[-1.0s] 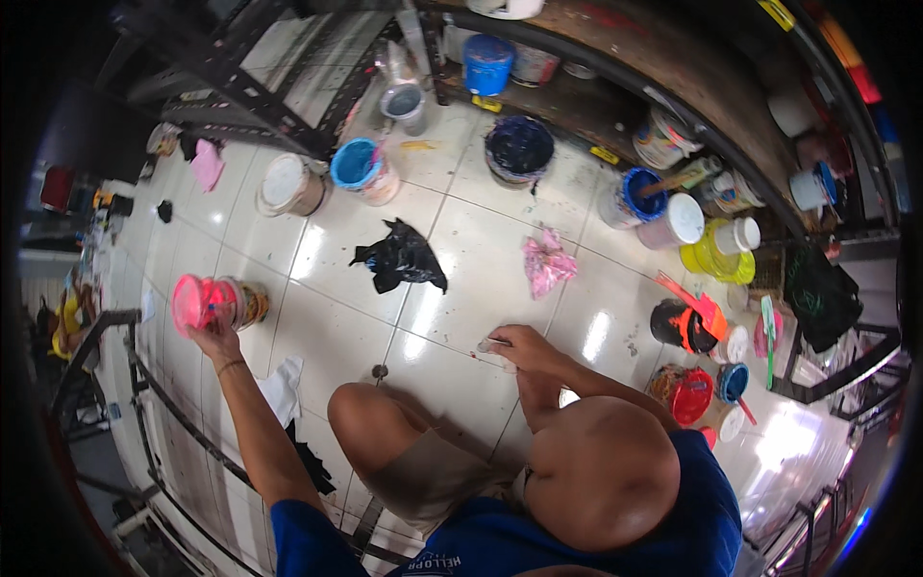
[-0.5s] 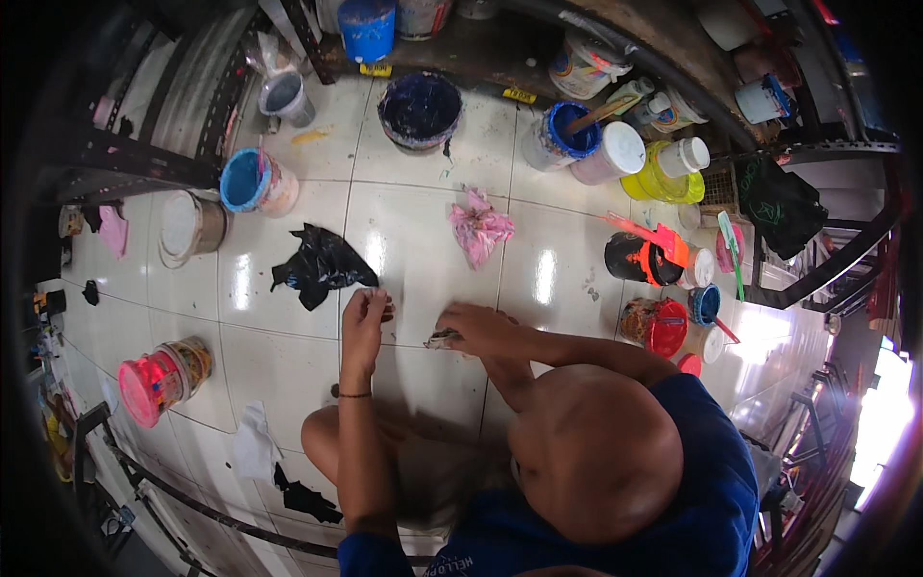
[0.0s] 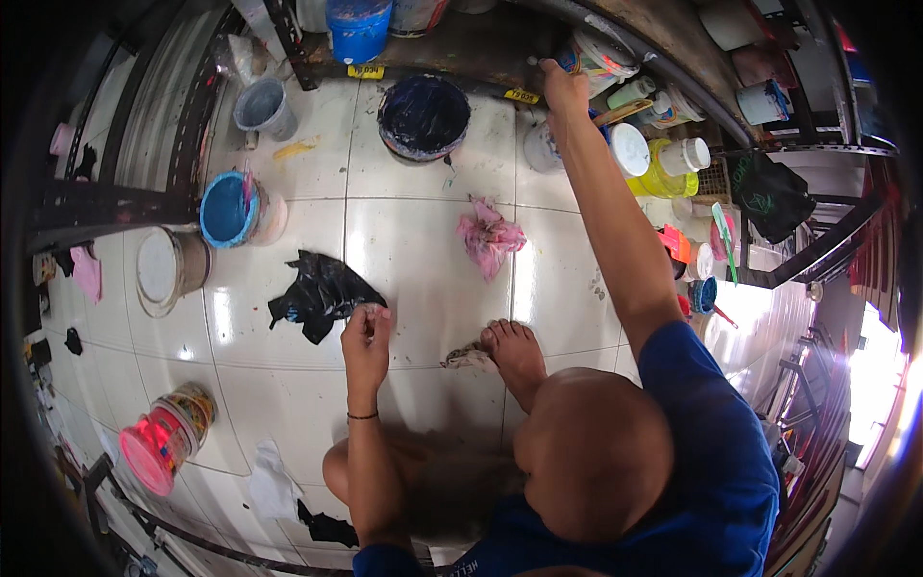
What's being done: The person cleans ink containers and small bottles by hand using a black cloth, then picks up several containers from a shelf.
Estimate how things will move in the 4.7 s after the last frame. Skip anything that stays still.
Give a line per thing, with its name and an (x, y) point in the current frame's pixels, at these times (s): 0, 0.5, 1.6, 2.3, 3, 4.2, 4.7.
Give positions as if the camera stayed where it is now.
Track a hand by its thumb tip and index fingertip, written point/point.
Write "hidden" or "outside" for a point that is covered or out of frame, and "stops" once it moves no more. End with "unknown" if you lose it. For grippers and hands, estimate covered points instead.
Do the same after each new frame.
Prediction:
white lidded bucket: (600, 58) (623, 66) (526, 44) (549, 185) (575, 253) (435, 242) (435, 242)
blue ink container with wooden stick: (544, 146) (544, 146) (544, 146) (544, 146) (544, 146) (562, 134) (576, 188)
left hand: (386, 311)/(384, 317) (365, 309)/(364, 318) (385, 311)/(380, 310) (386, 322)/(384, 321) (480, 191)/(485, 161) (367, 335)/(365, 325) (385, 334)/(384, 327)
right hand: (538, 62)/(554, 66) (580, 56)/(605, 76) (522, 34)/(570, 61) (519, 222)/(562, 165) (545, 286)/(581, 246) (522, 156)/(566, 142) (538, 212)/(571, 188)

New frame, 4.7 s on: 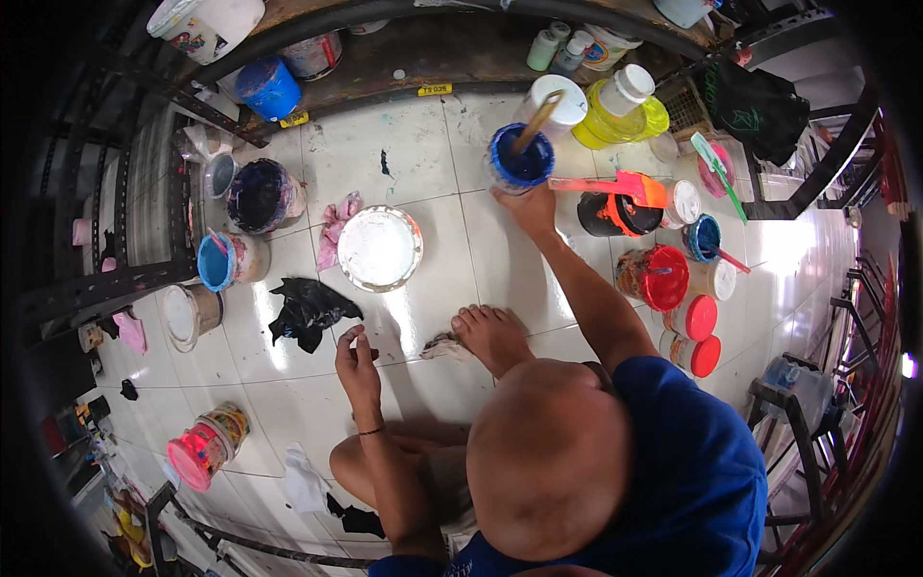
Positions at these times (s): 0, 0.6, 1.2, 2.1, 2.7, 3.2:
white lidded bucket: (379, 248) (379, 248) (379, 248) (377, 252) (349, 285) (349, 285)
blue ink container with wooden stick: (521, 159) (564, 152) stops
small stained rag: (444, 348) (444, 348) (444, 348) (444, 348) (410, 246) (399, 304)
left hand: (361, 336)/(364, 330) (373, 342)/(376, 336) (376, 333)/(380, 330) (403, 284)/(365, 261) (379, 321)/(377, 315) (444, 308)/(441, 300)
right hand: (491, 193)/(522, 159) (529, 182)/(551, 173) (561, 184)/(546, 186) (442, 266)/(435, 235) (422, 272)/(410, 262) (405, 302)/(397, 301)

